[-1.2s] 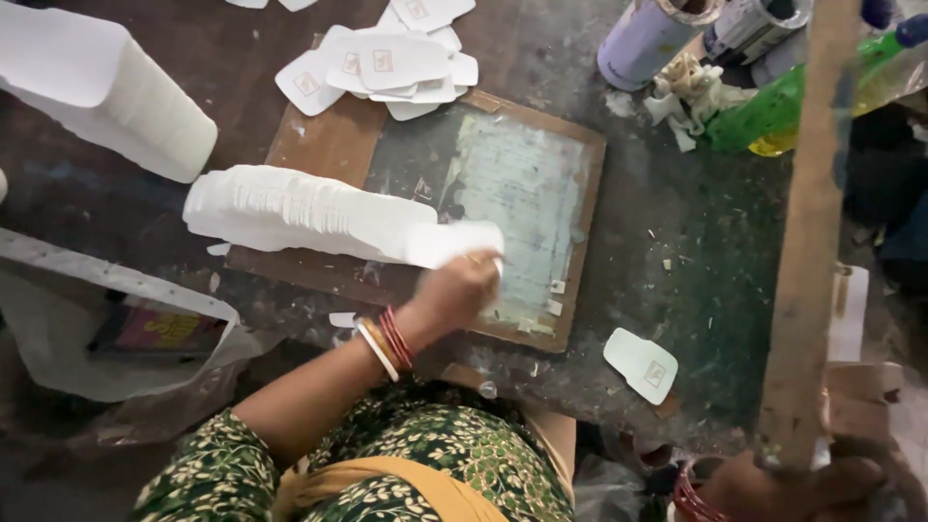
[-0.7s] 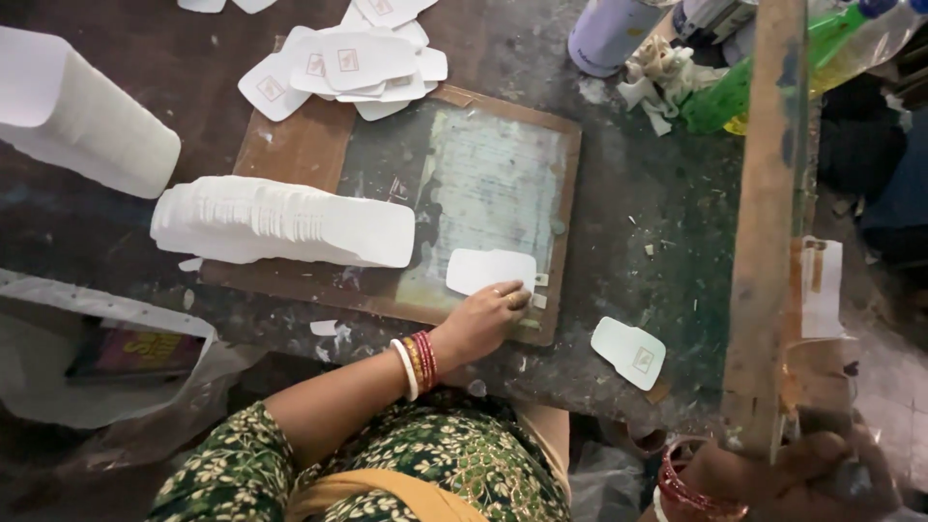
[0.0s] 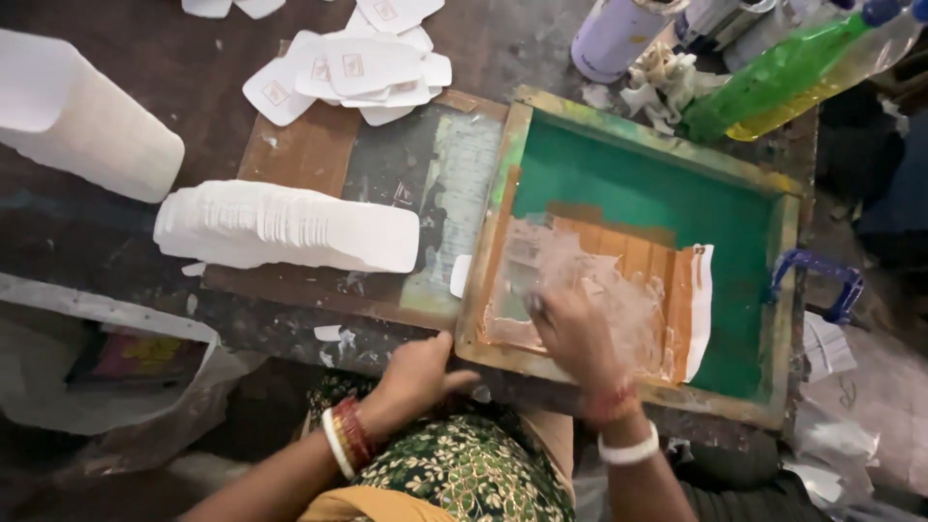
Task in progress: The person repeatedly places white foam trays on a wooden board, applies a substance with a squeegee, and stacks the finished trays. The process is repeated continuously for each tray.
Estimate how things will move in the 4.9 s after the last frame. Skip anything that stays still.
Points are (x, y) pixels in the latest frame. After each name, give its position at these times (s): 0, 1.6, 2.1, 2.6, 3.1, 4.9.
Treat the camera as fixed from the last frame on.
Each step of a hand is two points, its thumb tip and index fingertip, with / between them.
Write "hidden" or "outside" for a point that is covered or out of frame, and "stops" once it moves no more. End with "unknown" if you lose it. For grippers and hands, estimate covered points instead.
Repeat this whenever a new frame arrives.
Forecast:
wooden screen-printing frame with green mesh: (638, 254) hidden (747, 249) (724, 223) (629, 257) (731, 223)
small ink-covered squeegee: (534, 300) hidden (784, 380) (745, 360) (521, 275) (769, 368)
flat white foam tray: hidden (372, 227) (487, 260) (310, 39) stops
left hand: (476, 373)/(449, 356) (406, 265)/(402, 249) (508, 308)/(522, 294) (502, 344)/(522, 339) (469, 370)/(441, 355) (484, 311)/(492, 296)

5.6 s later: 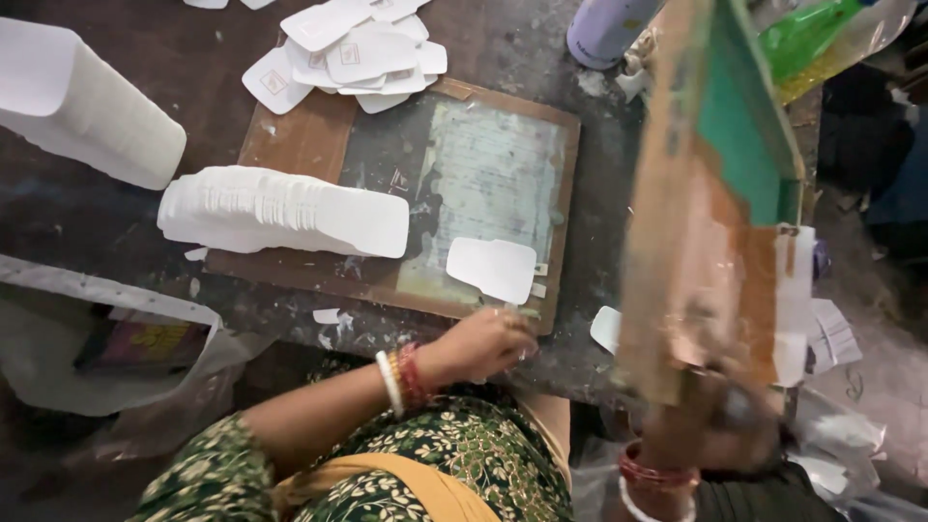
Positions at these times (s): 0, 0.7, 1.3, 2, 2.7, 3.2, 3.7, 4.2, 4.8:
wooden screen-printing frame with green mesh: (713, 203) (635, 249) (636, 235) (752, 202) (751, 217) (746, 227) (694, 205) (635, 250) (664, 211)
small ink-covered squeegee: (710, 348) (515, 279) (540, 327) (788, 356) (786, 363) (777, 358) (670, 342) (520, 250) (604, 333)
flat white foam tray: (492, 268) (492, 268) (492, 268) (369, 50) (309, 11) stops
flat white foam tray: hidden hidden hidden hidden (356, 220) (487, 248) (470, 271) stops
left hand: (523, 342)/(531, 336) (473, 356)/(442, 339) (490, 368)/(472, 347) (382, 157)/(367, 153) (403, 261)/(399, 252) (510, 298)/(523, 286) (511, 359)/(525, 348) (467, 359)/(440, 343) (500, 344)/(510, 317)
right hand: (716, 376)/(726, 369) (514, 285)/(520, 282) (547, 350)/(542, 332) (802, 413)/(815, 406) (801, 418)/(816, 415) (800, 412)/(822, 408) (687, 368)/(708, 365) (524, 274)/(516, 258) (607, 357)/(616, 355)

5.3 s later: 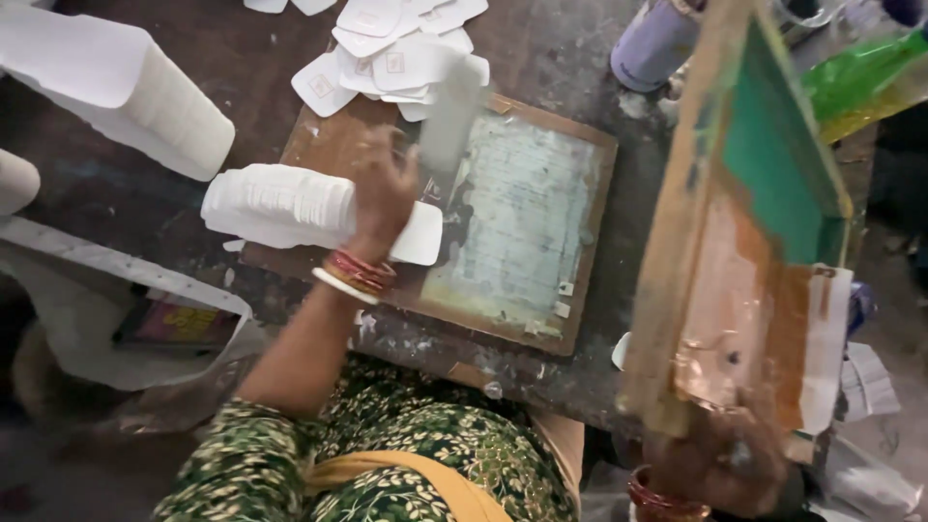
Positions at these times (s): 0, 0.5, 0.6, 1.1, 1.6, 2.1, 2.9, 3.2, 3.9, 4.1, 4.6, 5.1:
wooden screen-printing frame with green mesh: (747, 232) (757, 240) (760, 245) (775, 260) (669, 270) (662, 279) (748, 232) (763, 235) (773, 233) (760, 250) (768, 251) (664, 292)
small ink-covered squeegee: (718, 384) (763, 385) (762, 388) (793, 401) (557, 329) (535, 338) (716, 388) (761, 386) (776, 383) (766, 388) (778, 390) (546, 319)
flat white foam tray: (451, 116) (419, 70) (419, 70) (419, 70) (419, 70) (419, 70) (419, 70) (419, 70) hidden hidden hidden hidden
flat white foam tray: hidden (425, 257) (473, 276) (516, 288) (489, 280) (489, 280) (533, 291) (506, 213) (386, 22) stops
flat white foam tray: hidden hidden hidden hidden hidden hidden hidden hidden (458, 269) (515, 264) (513, 281) (483, 271)
left hand: (430, 168)/(421, 158) (459, 292)/(459, 281) (497, 315)/(507, 299) (532, 334)/(548, 324) (509, 359)/(489, 360) (490, 372)/(463, 351) (507, 275)/(506, 260) (493, 205)/(493, 200) (480, 299)/(481, 288) (526, 308)/(546, 294) (533, 330)/(549, 320) (500, 356)/(476, 346)
right hand: (710, 420)/(726, 414) (767, 450)/(788, 440) (776, 446)/(797, 443) (804, 460)/(826, 459) (576, 342)/(580, 328) (541, 361)/(529, 340) (729, 415)/(740, 412) (764, 439)/(781, 436) (775, 440)/(798, 434) (788, 439)/(807, 445) (792, 452)/(809, 453) (559, 321)/(564, 308)

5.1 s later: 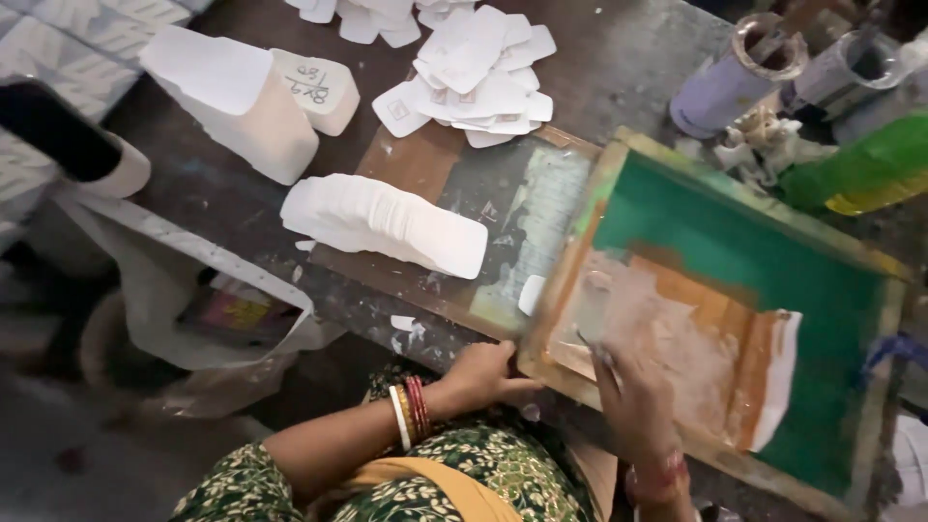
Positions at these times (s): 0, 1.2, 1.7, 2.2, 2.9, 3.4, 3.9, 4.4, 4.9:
wooden screen-printing frame with green mesh: (718, 334) hidden hidden (865, 311) (841, 302) (716, 313) (734, 307) (881, 300) (883, 313)
small ink-covered squeegee: (592, 348) hidden hidden (892, 473) (850, 444) (601, 295) (603, 377) (920, 476) (916, 496)
flat white foam tray: (532, 294) (575, 300) (536, 78) stops
flat white foam tray: hidden hidden (449, 231) (570, 275) (562, 308) (547, 299) (547, 299) (579, 316) (475, 90)
left hand: (541, 381)/(516, 369) (554, 251)/(556, 246) (475, 274)/(475, 263) (577, 326)/(593, 312) (571, 367)/(589, 364) (524, 388)/(499, 364) (549, 407)/(526, 386) (551, 278)/(546, 268) (470, 283)/(468, 273)

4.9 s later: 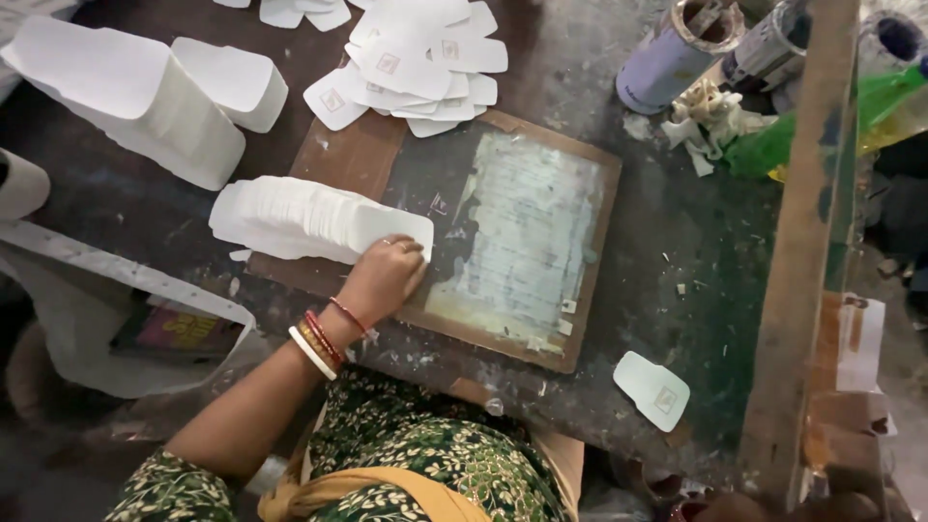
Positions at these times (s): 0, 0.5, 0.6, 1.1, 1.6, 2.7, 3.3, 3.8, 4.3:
wooden screen-printing frame with green mesh: (812, 268) (813, 285) (808, 279) (699, 250) (663, 278) (780, 264) (774, 262) (776, 280) (659, 280)
small ink-covered squeegee: (844, 432) (853, 435) (849, 432) (634, 366) (549, 260) (809, 421) (794, 415) (796, 419) (553, 322)
flat white foam tray: (393, 232) (527, 277) (524, 284) (505, 281) (505, 281) (454, 72) hidden hidden hidden
flat white foam tray: hidden hidden hidden hidden hidden (392, 246) (484, 278) (511, 290) (386, 129)
left hand: (422, 274)/(420, 264) (541, 324)/(553, 312) (539, 332)/(550, 321) (531, 380)/(531, 367) (488, 375)/(457, 353) (428, 202)/(417, 183) (502, 318)/(514, 304) (527, 339)/(542, 330) (486, 377)/(459, 371)
right hand: (767, 478)/(765, 471) (863, 482)/(856, 476) (855, 484)/(849, 478) (632, 390)/(642, 378) (552, 285)/(546, 268) (809, 513)/(826, 492) (802, 483)/(832, 484) (812, 478)/(832, 477) (555, 318)/(557, 313)

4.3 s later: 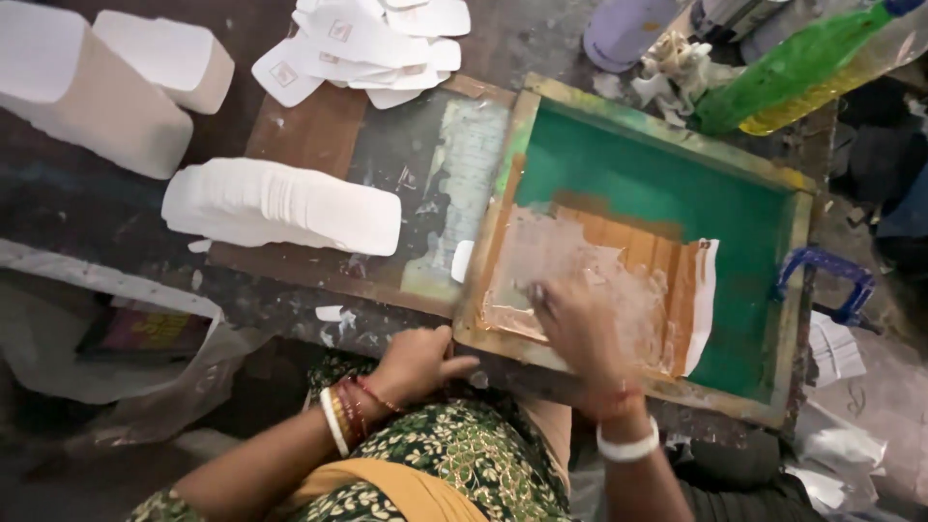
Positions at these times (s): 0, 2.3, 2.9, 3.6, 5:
wooden screen-printing frame with green mesh: (641, 246) (772, 237) (750, 219) (635, 251) hidden
small ink-covered squeegee: (536, 297) (810, 375) (761, 357) (527, 293) hidden
flat white foam tray: (355, 219) (484, 246) (472, 270) stops
left hand: (473, 356)/(445, 353) (508, 293)/(521, 278) (518, 336)/(530, 328) (479, 357)/(444, 336) (386, 232)/(378, 206)
right hand: (538, 292)/(540, 288) (769, 468)/(827, 453) (756, 399)/(778, 399) (524, 291)/(528, 283) unknown

